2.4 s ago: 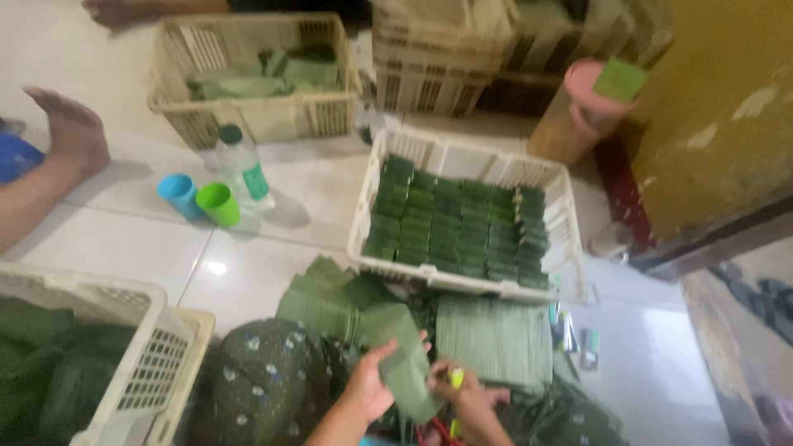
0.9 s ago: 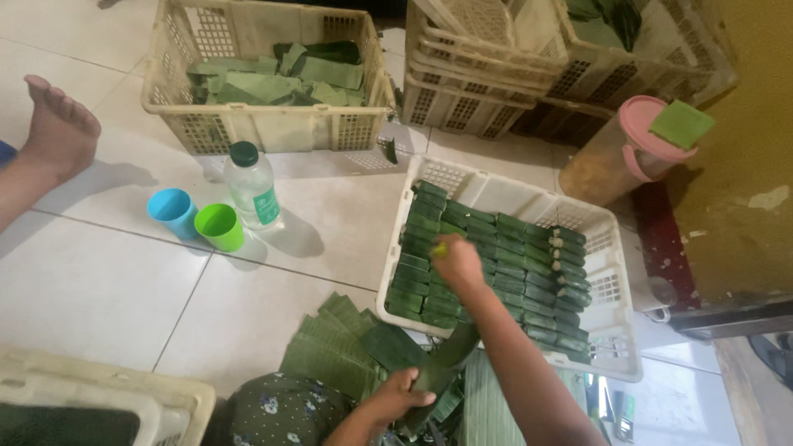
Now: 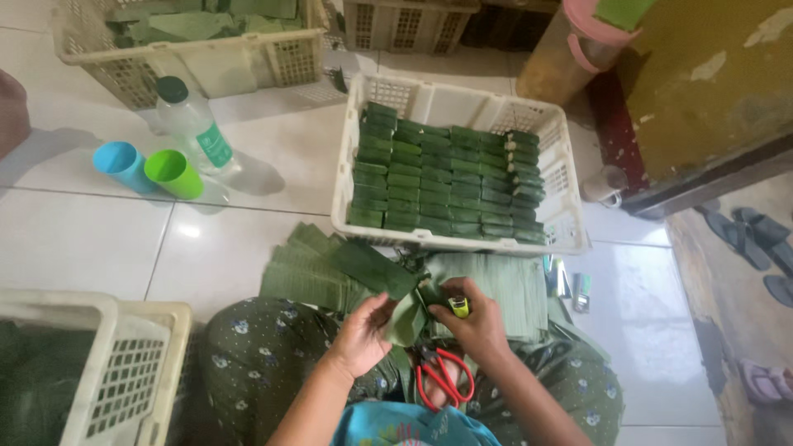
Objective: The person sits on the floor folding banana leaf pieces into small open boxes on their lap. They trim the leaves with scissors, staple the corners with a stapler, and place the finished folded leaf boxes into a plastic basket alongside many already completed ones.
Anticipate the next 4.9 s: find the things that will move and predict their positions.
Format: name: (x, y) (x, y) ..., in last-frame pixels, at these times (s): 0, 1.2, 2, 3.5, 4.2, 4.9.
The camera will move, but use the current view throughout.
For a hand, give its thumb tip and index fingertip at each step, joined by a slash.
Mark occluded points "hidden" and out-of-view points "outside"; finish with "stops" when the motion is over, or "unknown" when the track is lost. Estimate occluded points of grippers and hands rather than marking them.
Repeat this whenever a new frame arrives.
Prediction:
yellow-green stapler: (460, 307) (442, 357) (497, 349) (453, 350) (475, 362) (467, 362)
narrow banana leaf strip: (410, 317) (421, 335) (484, 316) hidden hidden hidden
wide banana leaf wrapper: hidden hidden (470, 294) (430, 291) (432, 343) (424, 398)
left hand: (387, 306)/(400, 306) (428, 342)/(412, 310) (424, 274)/(420, 273) (414, 325)/(420, 294) (435, 349)/(427, 328) (434, 391)/(431, 360)
right hand: (433, 310)/(447, 286) (418, 354)/(436, 341) (489, 324)/(495, 310) (419, 348)/(437, 315) (455, 350)/(462, 326) (445, 354)/(441, 357)

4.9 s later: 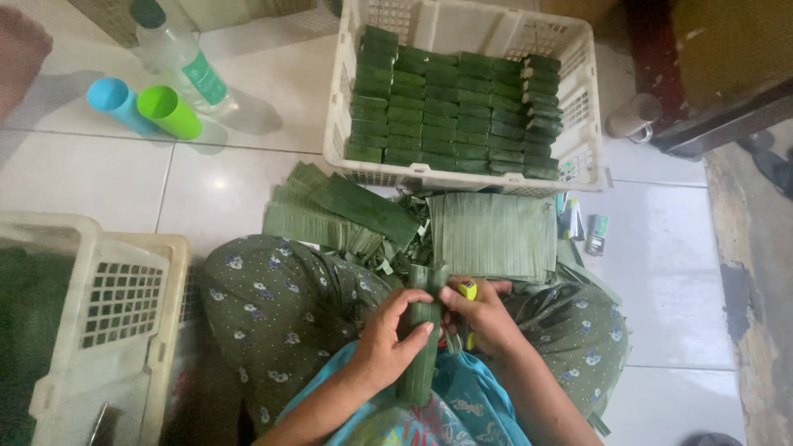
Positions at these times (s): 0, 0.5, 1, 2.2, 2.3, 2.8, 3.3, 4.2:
yellow-green stapler: (467, 300) (468, 303) (444, 319) (496, 287) (494, 277) (468, 271) (448, 277) (434, 325)
wide banana leaf wrapper: (421, 332) (423, 369) (417, 338) (446, 317) (444, 309) (423, 302) (415, 319) (411, 323)
left hand: (428, 325)/(427, 295) (432, 352)/(419, 310) (420, 320)/(409, 275) (457, 315)/(448, 265) (454, 309)/(440, 257) (410, 317)/(415, 291) (399, 282)/(428, 287) (395, 275)/(405, 274)
right hand: (445, 292)/(442, 295) (455, 331)/(446, 322) (430, 308)/(431, 295) (490, 263)/(480, 268) (480, 247)/(475, 270) (441, 287)/(441, 280) (428, 295)/(420, 282) (423, 326)/(407, 299)

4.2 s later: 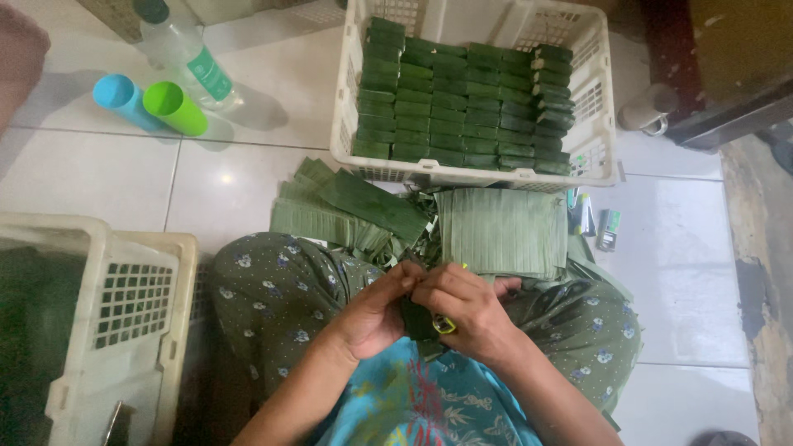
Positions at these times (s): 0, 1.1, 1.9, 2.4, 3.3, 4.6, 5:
yellow-green stapler: (444, 323) (526, 313) (452, 298) (460, 329) hidden (481, 293) (445, 265)
red-handled scissors: hidden hidden (436, 304) (453, 336) (462, 326) (438, 316) (438, 316)
wide banana leaf wrapper: (420, 321) (474, 324) (392, 305) (378, 317) (405, 282) hidden hidden
dark green banana leaf strip: (374, 204) (374, 204) (374, 204) (374, 204) (374, 204) (392, 203) (404, 237)
left hand: (404, 273)/(414, 272) (467, 291)/(479, 291) (368, 280)/(398, 281) (386, 289)/(394, 295) (417, 300)/(396, 263) (398, 208)/(398, 194) (411, 247)/(416, 229)
right hand: (432, 324)/(417, 298) (507, 284)/(501, 294) (441, 306)/(465, 291) (434, 360)/(448, 327) (454, 348)/(448, 322) (456, 292)/(470, 283) (425, 266)/(431, 250)

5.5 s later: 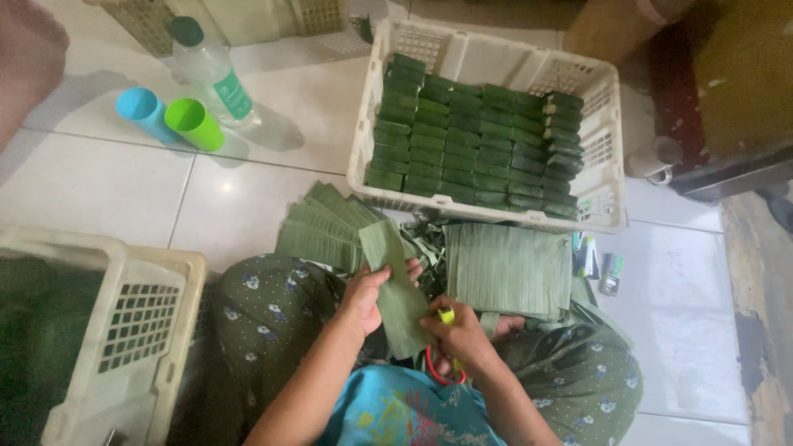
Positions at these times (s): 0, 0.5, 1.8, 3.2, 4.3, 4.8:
yellow-green stapler: (447, 322) (433, 323) (499, 256) (473, 319) (514, 322) (442, 293)
dark green banana leaf strip: (394, 287) (387, 259) (427, 247) (449, 297) (500, 294) hidden
wide banana leaf wrapper: hidden hidden hidden (506, 267) (489, 268) (417, 274)
left hand: (388, 267)/(401, 257) (384, 245)/(387, 242) (394, 236)/(401, 218) (448, 298)/(436, 270) (439, 251)/(432, 251) (388, 266)/(389, 264)
right hand: (423, 323)/(428, 318) (413, 327)/(421, 313) (485, 229)/(489, 226) (445, 317)/(454, 298) (503, 298)/(503, 292) (406, 290)/(424, 277)

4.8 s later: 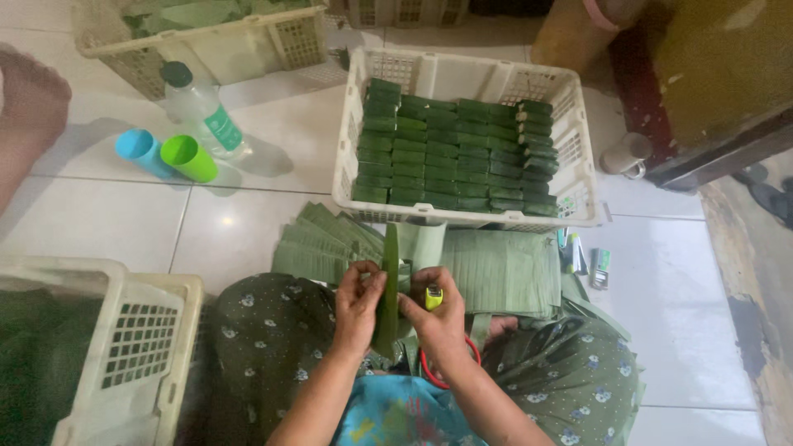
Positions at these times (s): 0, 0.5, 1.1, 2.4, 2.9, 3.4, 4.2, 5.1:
yellow-green stapler: (432, 297) (462, 301) (461, 322) (476, 341) (446, 365) (487, 344) (475, 325) (465, 305)
wide banana leaf wrapper: (405, 280) (413, 278) (427, 277) (432, 390) (430, 393) (437, 368) (422, 341) (427, 351)
left hand: (379, 277)/(381, 275) (419, 289)/(412, 266) (425, 298)/(421, 271) (436, 377)/(422, 336) (429, 372)/(418, 326) (440, 354)/(427, 312) (397, 343)/(402, 324) (411, 316)/(432, 317)
right hand: (398, 297)/(414, 284) (436, 290)/(435, 286) (435, 313)/(444, 289) (456, 338)/(451, 332) (440, 357)/(428, 340) (478, 327)/(464, 331) (448, 333)/(446, 327) (433, 311)/(430, 308)

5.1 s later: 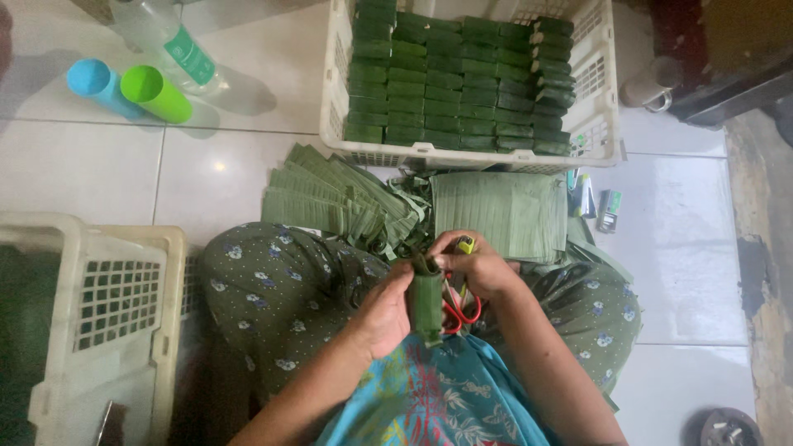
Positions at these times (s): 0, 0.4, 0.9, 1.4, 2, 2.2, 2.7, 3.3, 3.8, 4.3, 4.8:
yellow-green stapler: (466, 251) (438, 290) (470, 320) (518, 332) (437, 290) (445, 287) (464, 314) (464, 316) (464, 317) (462, 301) (428, 251)
red-handled scissors: (455, 306) (455, 306) hidden hidden (430, 299) (434, 303) (451, 316) (459, 310) (452, 315) (447, 305) (446, 305)
wide banana leaf wrapper: (426, 300) (416, 297) (432, 309) (468, 321) (385, 289) (379, 287) (385, 304) (388, 271) (399, 281) hidden hidden
green banana leaf strip: hidden hidden hidden hidden hidden hidden hidden hidden hidden (341, 194) (355, 202)
left hand: (410, 264)/(432, 265) (381, 259)/(412, 261) (426, 277)/(436, 270) (447, 284)/(471, 284) (362, 266)/(395, 283) (366, 271)/(379, 265) (398, 272)/(402, 278) (396, 276)/(383, 238) (404, 303)/(391, 271) (296, 191)/(300, 185) (330, 194)/(332, 189)
right hand: (433, 259)/(429, 255) (420, 287)/(410, 256) (439, 305)/(437, 287) (513, 324)/(499, 311) (430, 300)/(447, 282) (438, 299)/(457, 283) (434, 344)/(453, 295) (454, 332)/(454, 313) (437, 327)/(448, 319) (446, 300)/(471, 294) (414, 248)/(419, 240)

